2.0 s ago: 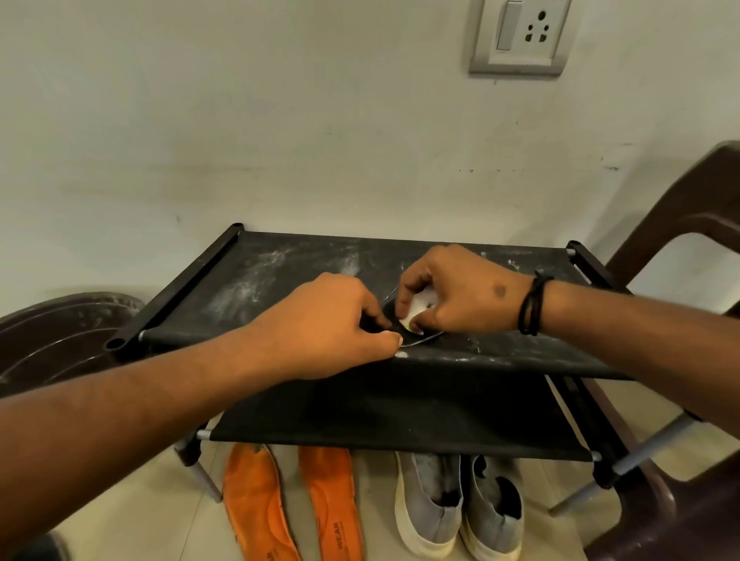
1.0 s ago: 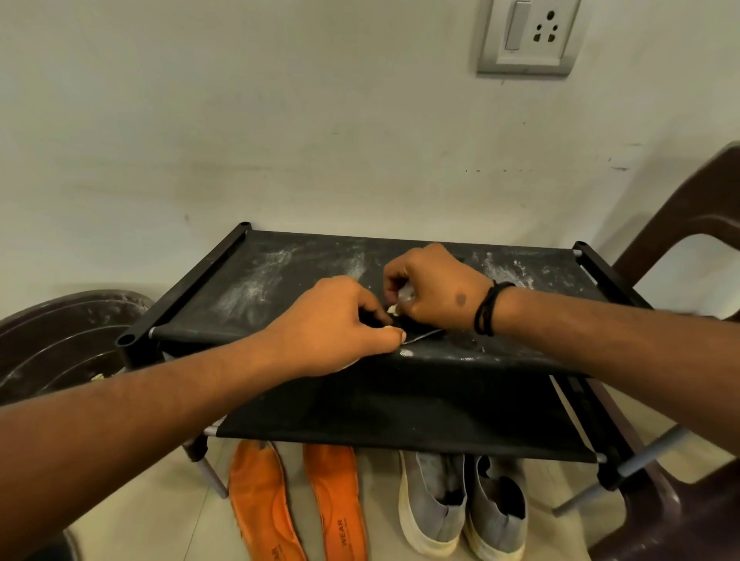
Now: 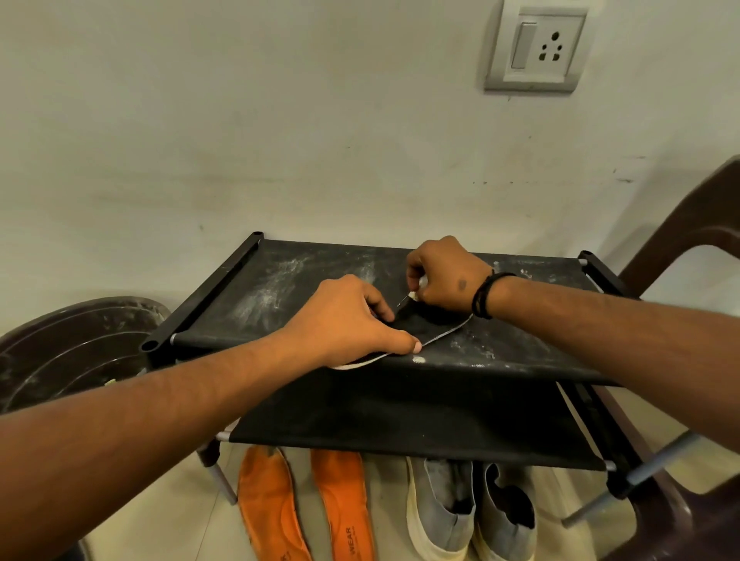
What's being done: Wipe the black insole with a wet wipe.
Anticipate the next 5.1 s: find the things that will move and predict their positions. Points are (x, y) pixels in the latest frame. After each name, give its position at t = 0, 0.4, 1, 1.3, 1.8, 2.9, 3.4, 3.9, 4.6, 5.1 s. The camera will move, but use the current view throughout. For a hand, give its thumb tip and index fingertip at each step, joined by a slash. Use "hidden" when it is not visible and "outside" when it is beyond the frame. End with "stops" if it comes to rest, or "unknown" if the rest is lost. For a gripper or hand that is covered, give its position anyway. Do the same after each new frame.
crumpled white wet wipe: (417, 289) (408, 280) (391, 310) (386, 303) (387, 306) (418, 307) (434, 304) (440, 304) (449, 265) (430, 301)
left hand: (419, 342)/(397, 324) (413, 338)/(395, 313) (413, 339)/(378, 343) (410, 339)/(375, 346) (413, 339)/(374, 342) (414, 338)/(379, 344) (413, 338)/(381, 342) (412, 338)/(382, 344) (407, 332)/(368, 317) (404, 326)/(390, 339)
right hand: (418, 292)/(412, 295) (404, 296)/(399, 293) (396, 306)/(392, 316) (392, 294)/(388, 302) (390, 306)/(390, 315) (418, 301)/(415, 307) (433, 300)/(428, 309) (439, 299)/(436, 307) (442, 274)/(433, 257) (422, 301)/(428, 302)

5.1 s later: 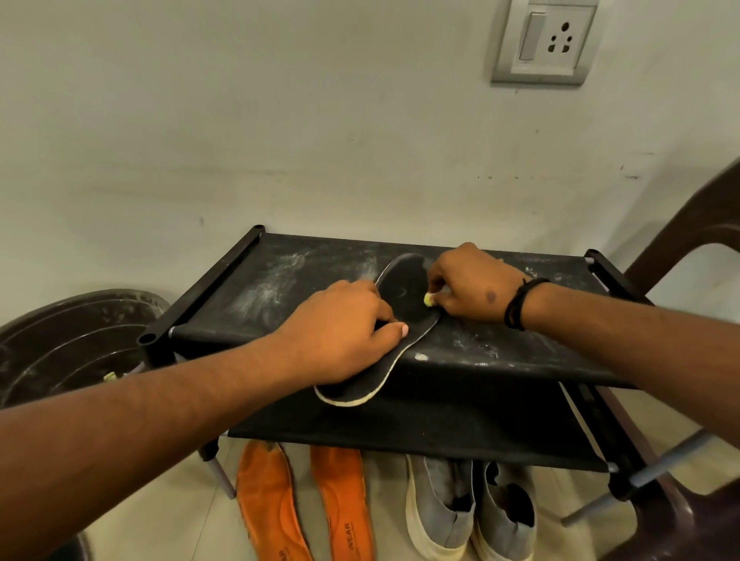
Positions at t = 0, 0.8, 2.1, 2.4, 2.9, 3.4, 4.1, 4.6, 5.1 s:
black insole with white edge: (387, 325) (384, 325) (382, 334) (386, 329) (380, 328) (395, 321) (383, 314) (373, 312) (379, 312)
crumpled white wet wipe: (432, 297) (447, 311) (410, 307) (407, 281) (409, 289) (430, 299) (418, 323) (407, 325) (408, 326)
left hand: (407, 322)/(392, 335) (402, 322)/(389, 337) (409, 315)/(372, 347) (410, 314)/(376, 347) (406, 314)/(379, 345) (435, 351)/(389, 343) (391, 337)/(392, 329) (390, 337)/(389, 333) (393, 335)/(392, 343)
right hand: (425, 297)/(430, 298) (427, 306)/(429, 311) (400, 314)/(400, 313) (405, 281)/(402, 281) (402, 291)/(402, 291) (425, 297)/(421, 297) (413, 330)/(402, 336) (402, 329)/(390, 339) (410, 324)/(398, 334)

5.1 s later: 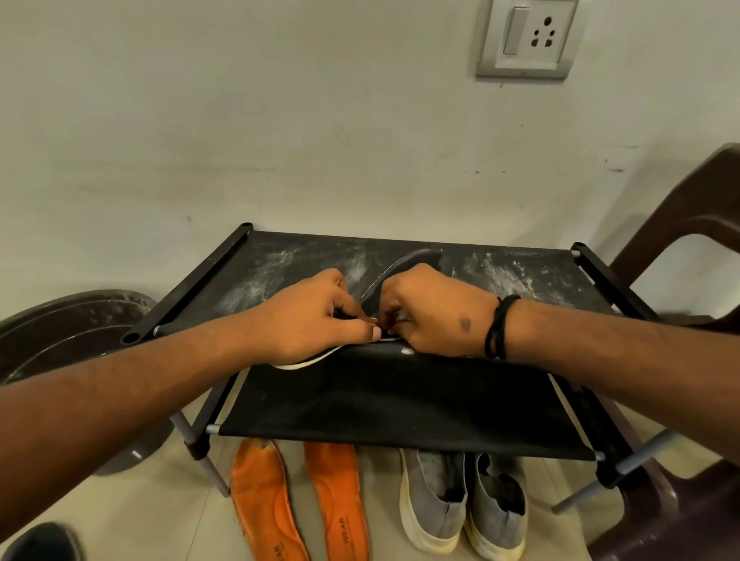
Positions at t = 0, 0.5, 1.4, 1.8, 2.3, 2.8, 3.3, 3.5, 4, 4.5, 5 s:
crumpled white wet wipe: (397, 320) (399, 319) (407, 291) (406, 282) (387, 285) (380, 288) (375, 299) (396, 284) (418, 288) (439, 280) (439, 289)
left hand: (380, 330)/(380, 338) (377, 327)/(364, 347) (378, 322)/(364, 335) (379, 321)/(364, 336) (379, 320)/(369, 332) (380, 323)/(374, 328) (381, 320)/(373, 329) (383, 316)/(372, 326) (381, 321)/(372, 327) (393, 324)/(403, 302) (391, 328)/(412, 314)
right hand: (399, 318)/(386, 329) (393, 324)/(385, 333) (398, 301)/(395, 298) (401, 291)/(399, 281) (389, 284)/(382, 282) (381, 291)/(376, 290) (377, 299)/(374, 296) (399, 283)/(394, 283) (419, 291)/(419, 287) (439, 283)/(437, 281) (436, 292)/(439, 286)

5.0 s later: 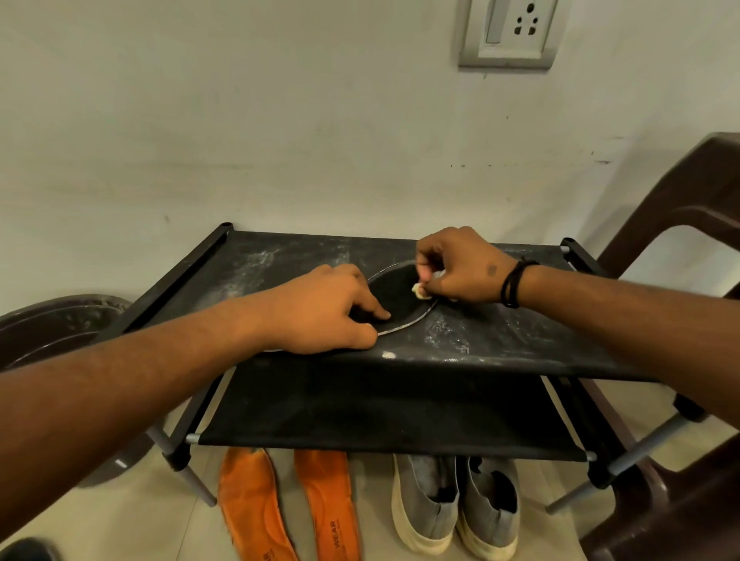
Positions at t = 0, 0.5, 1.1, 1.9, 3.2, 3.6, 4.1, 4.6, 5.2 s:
black insole with white edge: (361, 313) (368, 304) (373, 302) (376, 298) (377, 298) (351, 305) (368, 312) stops
crumpled white wet wipe: (425, 286) (434, 282) (431, 287) (410, 283) (391, 272) (414, 247) (436, 280) (433, 279) (405, 281)
right hand: (423, 289)/(426, 283) (437, 279)/(433, 280) (432, 289)/(431, 287) (416, 275)/(408, 280) (402, 266)/(393, 268) (410, 253)/(405, 244) (435, 280)/(431, 283) (430, 279)/(425, 285) (409, 278)/(393, 278)

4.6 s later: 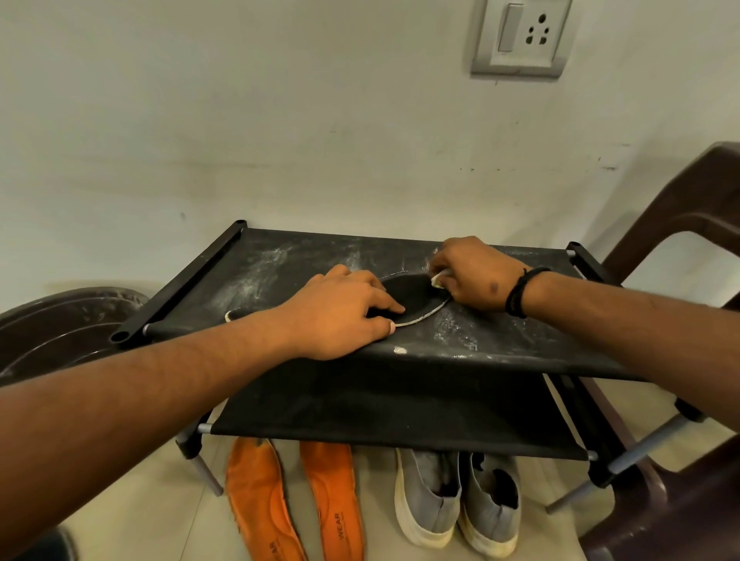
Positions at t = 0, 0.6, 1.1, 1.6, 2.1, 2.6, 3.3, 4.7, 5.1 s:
black insole with white edge: (379, 308) (376, 310) (378, 311) (377, 309) (368, 307) (365, 306) (361, 304) (368, 307) (366, 300)
crumpled white wet wipe: (441, 279) (413, 281) (439, 283) (440, 290) (382, 289) (433, 298) (397, 317) (360, 291) (436, 274)
left hand: (394, 321)/(408, 306) (391, 321)/(406, 309) (394, 320)/(407, 308) (394, 320)/(406, 308) (393, 324)/(392, 316) (393, 327)/(389, 318) (394, 330)/(373, 305) (393, 329)/(349, 299) (396, 328)/(357, 285)
right hand: (438, 279)/(432, 284) (418, 277)/(402, 277) (435, 286)/(429, 287) (437, 288)/(430, 291) (388, 281)/(377, 282) (423, 304)/(420, 306) (390, 322)/(389, 322) (361, 292)/(360, 295) (431, 276)/(430, 272)

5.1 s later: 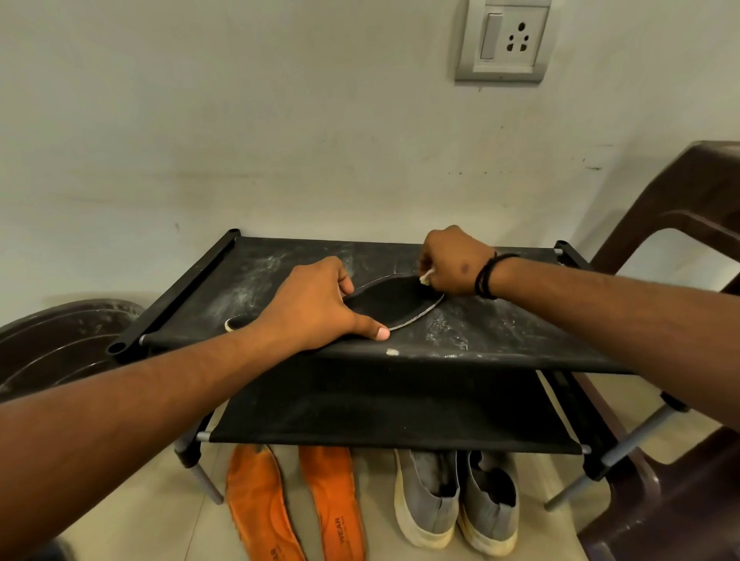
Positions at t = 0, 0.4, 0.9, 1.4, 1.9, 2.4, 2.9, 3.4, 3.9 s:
black insole with white edge: (358, 304) (358, 299) (332, 310) (242, 246) outside outside outside (149, 533) (149, 533)
black insole with wavy chalk line: (46, 551) (46, 551) (46, 551) (46, 551) (46, 551) (46, 551) (46, 551) outside outside
crumpled white wet wipe: (428, 276) (392, 296) (392, 288) (270, 208) outside outside (174, 537) outside outside
left hand: (389, 331)/(350, 290) (390, 324)/(357, 284) (353, 290)/(346, 281) (213, 213)/(216, 224) outside outside outside outside outside
right hand: (423, 278)/(422, 275) (383, 304)/(382, 303) (385, 285)/(384, 291) (251, 203)/(252, 201) outside outside (167, 542)/(167, 526) outside outside

